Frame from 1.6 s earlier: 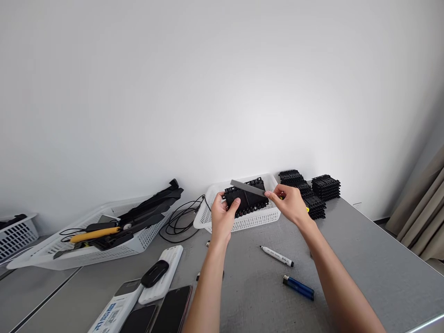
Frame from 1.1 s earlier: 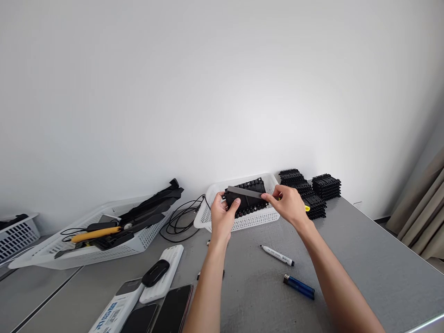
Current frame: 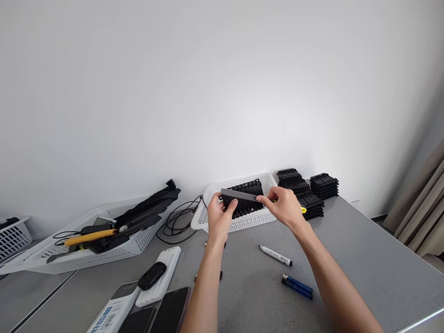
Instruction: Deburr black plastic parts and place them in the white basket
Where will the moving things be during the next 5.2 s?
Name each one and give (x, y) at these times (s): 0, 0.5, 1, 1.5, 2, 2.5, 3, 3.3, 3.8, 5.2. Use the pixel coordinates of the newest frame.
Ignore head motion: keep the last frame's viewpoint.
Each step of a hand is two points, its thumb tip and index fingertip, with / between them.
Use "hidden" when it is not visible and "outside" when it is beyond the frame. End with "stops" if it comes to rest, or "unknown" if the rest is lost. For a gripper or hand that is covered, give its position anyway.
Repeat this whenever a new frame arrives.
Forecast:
metal file with yellow-black handle: (261, 199) (276, 189) (279, 189) (271, 191) (270, 184) (278, 184) (273, 189) (277, 189) (278, 191) (253, 202)
left hand: (239, 198)/(230, 192) (237, 199)/(227, 193) (235, 199)/(224, 194) (235, 200)/(224, 194) (245, 201)/(237, 195) (244, 201)/(236, 195) (241, 195)/(232, 195) (229, 192)/(234, 190) (237, 194)/(231, 192) (244, 201)/(238, 194)
right hand: (258, 196)/(273, 205) (273, 187)/(286, 198) (276, 186)/(289, 196) (268, 189)/(282, 199) (260, 192)/(270, 187) (268, 190)/(270, 191) (261, 197)/(265, 199) (264, 192)/(268, 197) (261, 195)/(269, 195) (254, 201)/(261, 215)

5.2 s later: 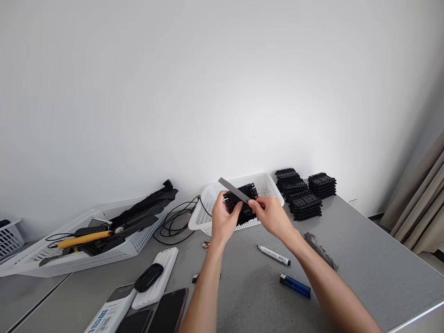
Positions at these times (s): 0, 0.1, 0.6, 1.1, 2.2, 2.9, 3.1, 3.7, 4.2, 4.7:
metal file with yellow-black handle: (251, 203) (252, 203) (264, 194) (260, 197) (263, 197) (269, 197) (274, 193) (268, 192) (261, 200) (260, 199)
left hand: (242, 201)/(236, 194) (241, 201)/(235, 196) (239, 201)/(232, 195) (239, 200)/(232, 195) (237, 201)/(228, 194) (233, 198)/(218, 198) (238, 198)/(223, 195) (240, 200)/(228, 192) stops
right hand: (252, 201)/(259, 216) (252, 201)/(260, 215) (262, 193)/(268, 208) (257, 196)/(266, 211) (261, 195)/(266, 208) (254, 204)/(257, 201) (260, 197)/(261, 197) (266, 190)/(274, 200) (256, 197)/(269, 203) (255, 196)/(269, 204)

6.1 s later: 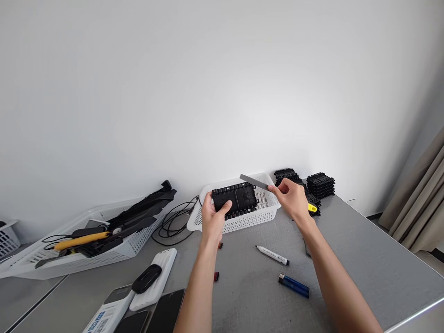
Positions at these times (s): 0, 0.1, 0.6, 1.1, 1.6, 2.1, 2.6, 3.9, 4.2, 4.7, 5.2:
black rectangular plastic part: (234, 200) (238, 200) (237, 200) (244, 204) (238, 209) (233, 199) (247, 209) (238, 205) stops
metal file with yellow-black handle: (275, 191) (268, 193) (275, 186) (270, 190) (273, 192) (276, 197) (276, 196) (252, 207) (256, 203) (254, 205) (254, 207)
left hand: (234, 199)/(223, 191) (236, 199)/(226, 191) (235, 200)/(225, 191) (242, 202)/(235, 192) (236, 196)/(231, 194) (221, 194)/(220, 193) (246, 203)/(242, 196) (238, 199)/(231, 193) stops
right hand: (268, 186)/(280, 196) (263, 189)/(275, 199) (272, 182)/(279, 192) (258, 193)/(264, 195) (255, 200)/(262, 201) (257, 195)/(258, 193) (255, 195)/(261, 197) (246, 204)/(258, 218) (251, 201)/(263, 214) (248, 203)/(262, 215) (247, 205)/(263, 215)

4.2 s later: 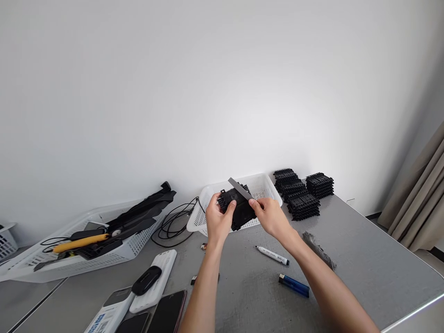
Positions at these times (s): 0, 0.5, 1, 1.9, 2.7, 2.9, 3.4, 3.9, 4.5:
black rectangular plastic part: (237, 206) (236, 205) (237, 206) (240, 195) (236, 193) (236, 191) (238, 190) (239, 194) (240, 197)
metal file with yellow-black handle: (256, 203) (254, 206) (254, 208) (274, 203) (275, 189) (268, 198) (264, 205) stops
left hand: (237, 201)/(228, 194) (236, 201)/(228, 194) (236, 200)/(228, 194) (233, 200)/(224, 197) (228, 198)/(225, 188) (231, 201)/(226, 191) (232, 199)/(226, 196) (233, 200)/(225, 197) (237, 202)/(227, 196)
right hand: (251, 201)/(263, 215) (248, 204)/(262, 216) (247, 205)/(263, 215) (255, 197)/(258, 192) (269, 185)/(275, 200) (261, 194)/(275, 206) (253, 202)/(268, 213) (252, 202)/(270, 210) (255, 201)/(272, 209)

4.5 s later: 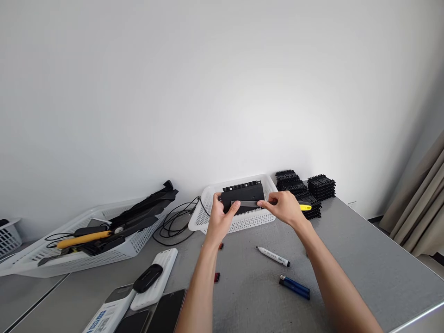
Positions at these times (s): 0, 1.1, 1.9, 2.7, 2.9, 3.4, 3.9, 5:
black rectangular plastic part: (242, 197) (236, 199) (243, 190) (242, 210) (240, 208) (235, 207) (229, 206) (233, 207)
metal file with yellow-black handle: (268, 204) (281, 200) (266, 200) (265, 209) (263, 203) (266, 208) (272, 206) (270, 207)
left hand: (239, 202)/(229, 196) (229, 199)/(222, 194) (240, 198)/(233, 196) (248, 211)/(230, 190) (242, 209)/(225, 200) (237, 208)/(216, 200) (230, 208)/(208, 201) (233, 209)/(212, 200)
right hand: (257, 202)/(274, 210) (269, 197)/(286, 204) (254, 195)/(259, 193) (249, 214)/(244, 213) (255, 198)/(254, 209) (254, 203)/(267, 216) (256, 202)/(271, 215) (258, 203)/(272, 215)

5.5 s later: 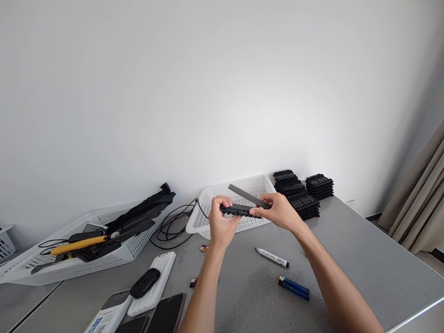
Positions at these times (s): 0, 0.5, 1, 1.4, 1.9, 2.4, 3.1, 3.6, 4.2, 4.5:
black rectangular plastic part: (240, 211) (247, 212) (246, 196) (241, 204) (234, 201) (241, 204) (239, 205) (241, 205) (235, 206) (235, 205)
metal file with yellow-black handle: (264, 204) (266, 203) (279, 200) (275, 200) (277, 198) (273, 205) (276, 204) (275, 205) (283, 203) (283, 202)
left hand: (241, 210)/(228, 207) (244, 211)/(235, 210) (247, 212)/(235, 193) (241, 202)/(231, 192) (234, 204)/(225, 199) (238, 207)/(232, 204) (237, 207)/(230, 205) (238, 208)/(232, 205) (234, 208)/(225, 205) (235, 208)/(226, 205)
right hand: (250, 212)/(261, 214) (251, 207)/(261, 208) (261, 197)/(264, 186) (258, 202)/(260, 194) (269, 189)/(285, 202) (257, 200)/(277, 208) (259, 199)/(280, 208) (259, 198)/(279, 208) (267, 196)/(287, 205) (268, 195)/(288, 204)

